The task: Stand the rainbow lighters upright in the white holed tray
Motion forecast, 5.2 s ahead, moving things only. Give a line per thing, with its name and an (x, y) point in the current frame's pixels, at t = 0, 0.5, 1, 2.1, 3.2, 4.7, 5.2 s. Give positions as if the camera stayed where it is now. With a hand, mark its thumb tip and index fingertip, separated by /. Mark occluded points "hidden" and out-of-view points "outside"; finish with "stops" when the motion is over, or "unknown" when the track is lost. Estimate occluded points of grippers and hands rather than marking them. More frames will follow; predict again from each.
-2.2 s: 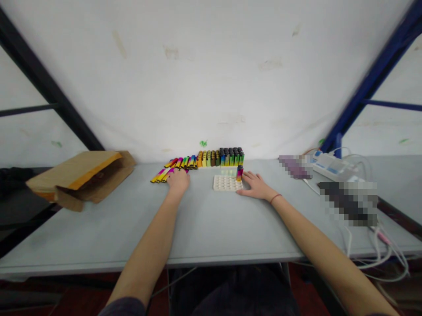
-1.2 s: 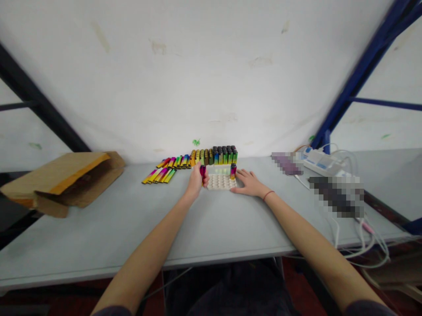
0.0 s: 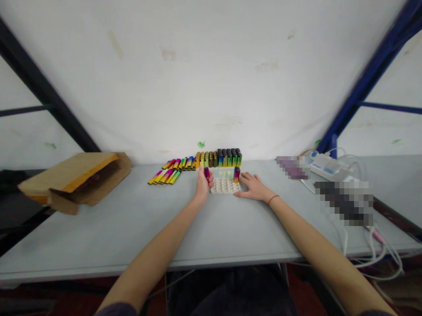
magenta rainbow lighter: (207, 175) (234, 178) stops
green rainbow lighter: (175, 177) (175, 177) (175, 177) (175, 177) (196, 165) (200, 175) (201, 176)
left hand: (204, 165)/(210, 174) (236, 180)/(238, 176) (238, 183)/(240, 176) (177, 174)/(167, 175) (193, 165)/(197, 169) (196, 169)/(201, 177) (198, 170)/(201, 177)

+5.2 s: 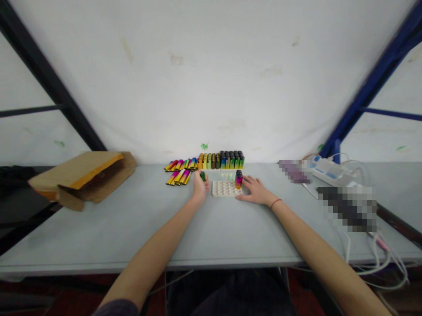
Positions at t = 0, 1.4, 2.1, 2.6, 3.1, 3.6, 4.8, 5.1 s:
green rainbow lighter: (203, 177) (240, 184) stops
pink rainbow lighter: (184, 177) (184, 177) (185, 171) (186, 166) (213, 172) (210, 178) (213, 179) (232, 182)
left hand: (200, 171)/(203, 178) (240, 184)/(242, 181) (188, 173)/(183, 169) (186, 164)/(189, 168) (212, 161)/(213, 167) (206, 165)/(212, 177) (212, 168)/(215, 177) (238, 182)/(236, 181)

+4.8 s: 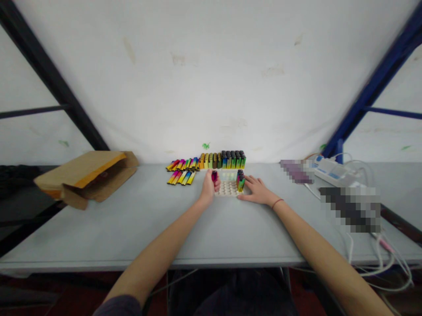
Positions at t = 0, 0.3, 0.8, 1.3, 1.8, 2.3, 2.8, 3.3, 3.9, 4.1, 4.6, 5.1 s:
pink rainbow lighter: (215, 178) (233, 182) (241, 187) stops
gold rainbow lighter: (191, 178) (191, 178) (191, 178) (198, 177) (203, 176) (203, 172) (204, 173) (202, 174) (229, 174) (233, 177) stops
blue rainbow lighter: (186, 178) (186, 178) (186, 178) (186, 178) (186, 178) (186, 178) (186, 178) (186, 178) (186, 178) (186, 178) (186, 178) (196, 174)
left hand: (214, 167)/(217, 176) (239, 182)/(237, 180) (244, 188)/(243, 182) (199, 173)/(199, 173) (206, 177)/(206, 178) (202, 161)/(207, 170) (199, 164)/(204, 174) (199, 166)/(204, 174) (229, 173)/(230, 170) (233, 176)/(234, 173) (223, 172)/(225, 167) (199, 174)/(197, 175)

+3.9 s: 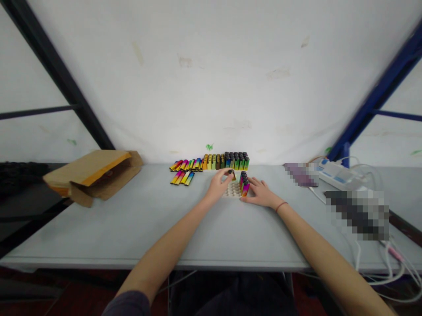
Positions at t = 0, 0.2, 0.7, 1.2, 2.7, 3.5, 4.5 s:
blue rainbow lighter: (189, 178) (189, 178) (189, 178) (199, 175) (211, 176) (214, 177) (238, 179)
left hand: (232, 175)/(233, 171) (236, 178)/(238, 174) (226, 173)/(228, 169) (202, 175)/(200, 175) (209, 169)/(213, 179) (212, 168)/(216, 177) (237, 182)/(239, 176)

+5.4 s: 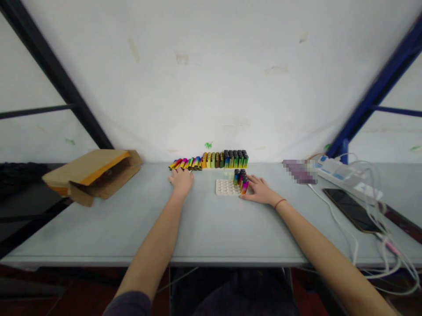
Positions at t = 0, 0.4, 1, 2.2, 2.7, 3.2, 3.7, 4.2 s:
gold rainbow lighter: (193, 173) (197, 171) (210, 174) (208, 174) (207, 175) (221, 174) (235, 180) (236, 181)
left hand: (191, 174)/(189, 173) (201, 172)/(200, 174) (208, 161)/(210, 177) (206, 166)/(207, 176) (204, 164)/(209, 174) (219, 165)/(223, 167) (236, 179)/(237, 174) (228, 176)/(230, 170)

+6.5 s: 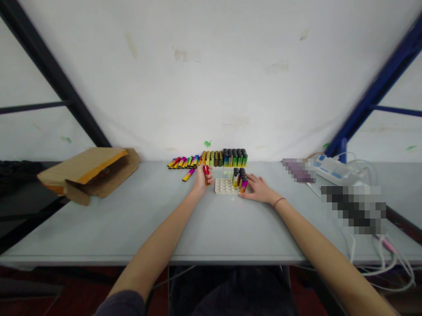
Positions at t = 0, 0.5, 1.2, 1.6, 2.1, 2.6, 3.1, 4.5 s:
red rainbow lighter: (206, 171) (205, 173) (204, 173) (205, 174) (211, 173) (236, 183) stops
purple rainbow lighter: (189, 175) (189, 175) (189, 175) (189, 175) (189, 175) (189, 175) (189, 175) (202, 168)
left hand: (203, 161)/(209, 170) (204, 164)/(206, 175) (200, 166)/(205, 174) (202, 167)/(205, 175) (211, 165)/(212, 167) (238, 182)/(239, 178) (236, 183)/(239, 179) (201, 157)/(202, 168)

